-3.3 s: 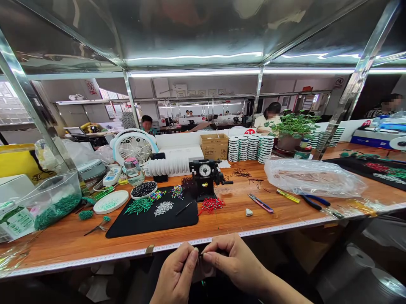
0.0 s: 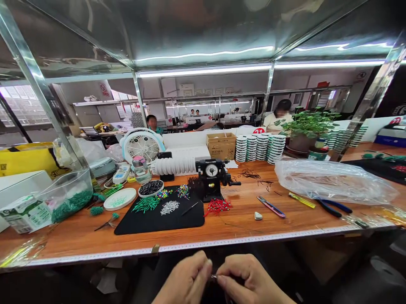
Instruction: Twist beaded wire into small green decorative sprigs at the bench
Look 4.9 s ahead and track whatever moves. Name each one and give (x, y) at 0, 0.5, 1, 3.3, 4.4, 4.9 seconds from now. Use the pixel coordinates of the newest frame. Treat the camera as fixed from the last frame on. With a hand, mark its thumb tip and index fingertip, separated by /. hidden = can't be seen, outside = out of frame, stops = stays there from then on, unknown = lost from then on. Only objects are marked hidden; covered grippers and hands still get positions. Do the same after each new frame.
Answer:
green beaded wire sprig: (214, 277) (214, 260) (215, 244) (202, 244) (195, 248) (193, 247)
thin metal needle tool: (190, 209) (192, 205) (205, 247) (196, 225) (183, 233) (188, 234)
blue-handled pliers: (331, 205) (331, 205) (331, 205) (322, 202) (213, 264) (218, 266)
left hand: (205, 251)/(198, 270) (188, 206)/(189, 206) (204, 251)/(206, 233) (200, 235)/(199, 234) (191, 236)/(190, 237) (192, 237)/(194, 241)

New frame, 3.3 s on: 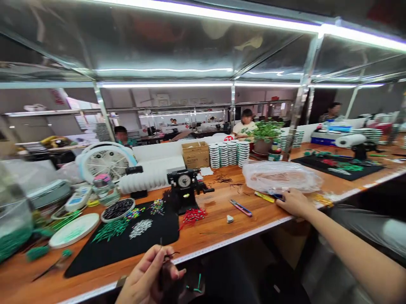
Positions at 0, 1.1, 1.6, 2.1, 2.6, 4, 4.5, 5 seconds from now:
green beaded wire sprig: (170, 263) (162, 270) (161, 270) (156, 284) (163, 286) hidden hidden (222, 209)
thin metal needle tool: (161, 245) (146, 257) (153, 256) (159, 265) (158, 267) hidden hidden (220, 197)
blue-handled pliers: (278, 197) (180, 282) (184, 283) (193, 285) (189, 281) (194, 284) (253, 217) (277, 197)
left hand: (167, 254)/(168, 254) (157, 258)/(157, 259) (159, 259)/(162, 262) (159, 266)/(157, 286) (165, 268)/(157, 296) unknown
right hand: (277, 199)/(283, 199) (182, 297)/outside (189, 298)/outside (201, 303)/outside (198, 296)/(199, 303) outside (258, 226)/(257, 229) (250, 198)/(253, 195)

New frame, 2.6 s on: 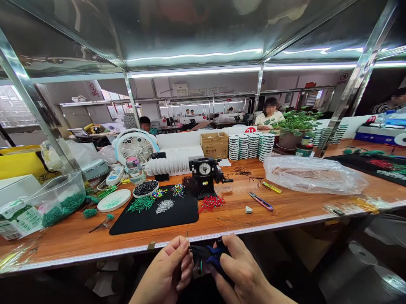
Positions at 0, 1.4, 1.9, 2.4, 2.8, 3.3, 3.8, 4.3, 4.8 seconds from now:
green beaded wire sprig: (190, 253) hidden hidden (245, 197) (242, 190) (242, 187) (243, 187) (245, 184) (244, 182)
thin metal needle tool: (187, 236) hidden hidden (241, 187) (240, 177) (242, 174) (243, 174) (246, 172) (244, 170)
blue-handled pliers: (211, 255) (213, 259) (275, 211) (304, 195) stops
pink and blue thread snips: (261, 201) (261, 201) (261, 201) (261, 201) (262, 180) (255, 182) (257, 183) (273, 186) (273, 186)
yellow lighter: (272, 187) (272, 187) (272, 187) (272, 187) (272, 187) (272, 187) (272, 187) (265, 180) (252, 182)
right hand: (219, 268)/(220, 274) (218, 276)/(235, 279) (281, 220)/(280, 222) (272, 192)/(276, 189) (267, 186)/(261, 188) (254, 175)/(251, 189) (257, 177)/(254, 189) (272, 181)/(269, 180) (255, 169)/(247, 184)

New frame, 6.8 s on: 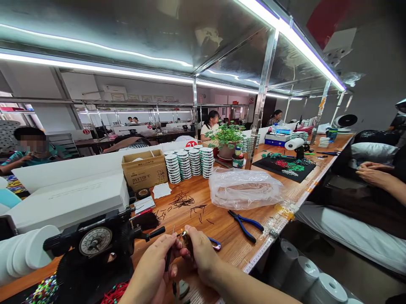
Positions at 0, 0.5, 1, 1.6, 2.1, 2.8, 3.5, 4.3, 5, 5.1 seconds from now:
green beaded wire sprig: (169, 258) (180, 264) (235, 289) (218, 284) outside hidden hidden hidden hidden hidden
thin metal needle tool: (173, 231) (179, 234) (186, 239) outside outside outside stops
yellow lighter: (187, 240) (215, 222) (226, 226) stops
left hand: (179, 235)/(180, 244) (192, 240)/(189, 251) (192, 248)/(190, 251) outside outside unknown
right hand: (187, 224)/(178, 248) (219, 221)/(217, 226) (222, 273)/(223, 278) (214, 285)/(213, 302) outside unknown

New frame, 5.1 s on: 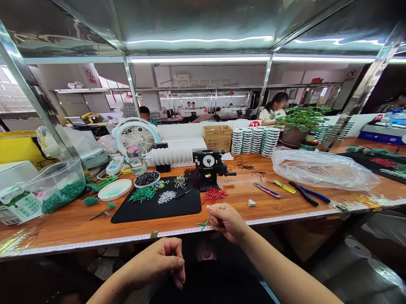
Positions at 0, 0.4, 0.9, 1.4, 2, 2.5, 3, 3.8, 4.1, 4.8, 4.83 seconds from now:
green beaded wire sprig: (205, 225) (205, 225) (212, 215) (213, 218) (210, 221) (211, 233) (211, 221) (210, 232) (207, 237) (207, 231) (207, 232)
left hand: (185, 263)/(180, 262) (205, 233)/(203, 237) (201, 251)/(195, 257) (214, 236)/(206, 241) (217, 223)/(209, 227) (212, 247)/(202, 253) (214, 219)/(211, 223) (212, 242)/(202, 244) (207, 231)/(206, 239) stops
right hand: (208, 207)/(220, 221) (208, 205)/(219, 221) (216, 195)/(222, 210) (214, 197)/(221, 210) (210, 201)/(219, 216) (213, 199)/(220, 211) (212, 199)/(220, 213) (216, 197)/(222, 208) (217, 194)/(222, 206) (212, 198)/(219, 209) (212, 198)/(219, 209)

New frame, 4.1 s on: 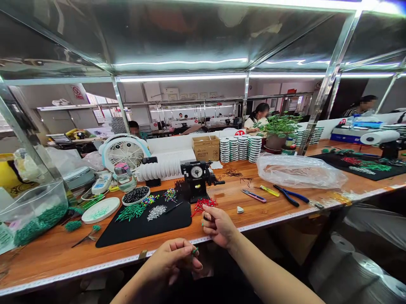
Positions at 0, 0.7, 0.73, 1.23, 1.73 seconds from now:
green beaded wire sprig: (196, 250) (196, 244) (196, 245) (189, 256) (177, 248)
left hand: (196, 243)/(196, 253) (198, 243)/(194, 252) (197, 245)/(193, 254) (189, 248)/(195, 254) (162, 265)/(169, 261)

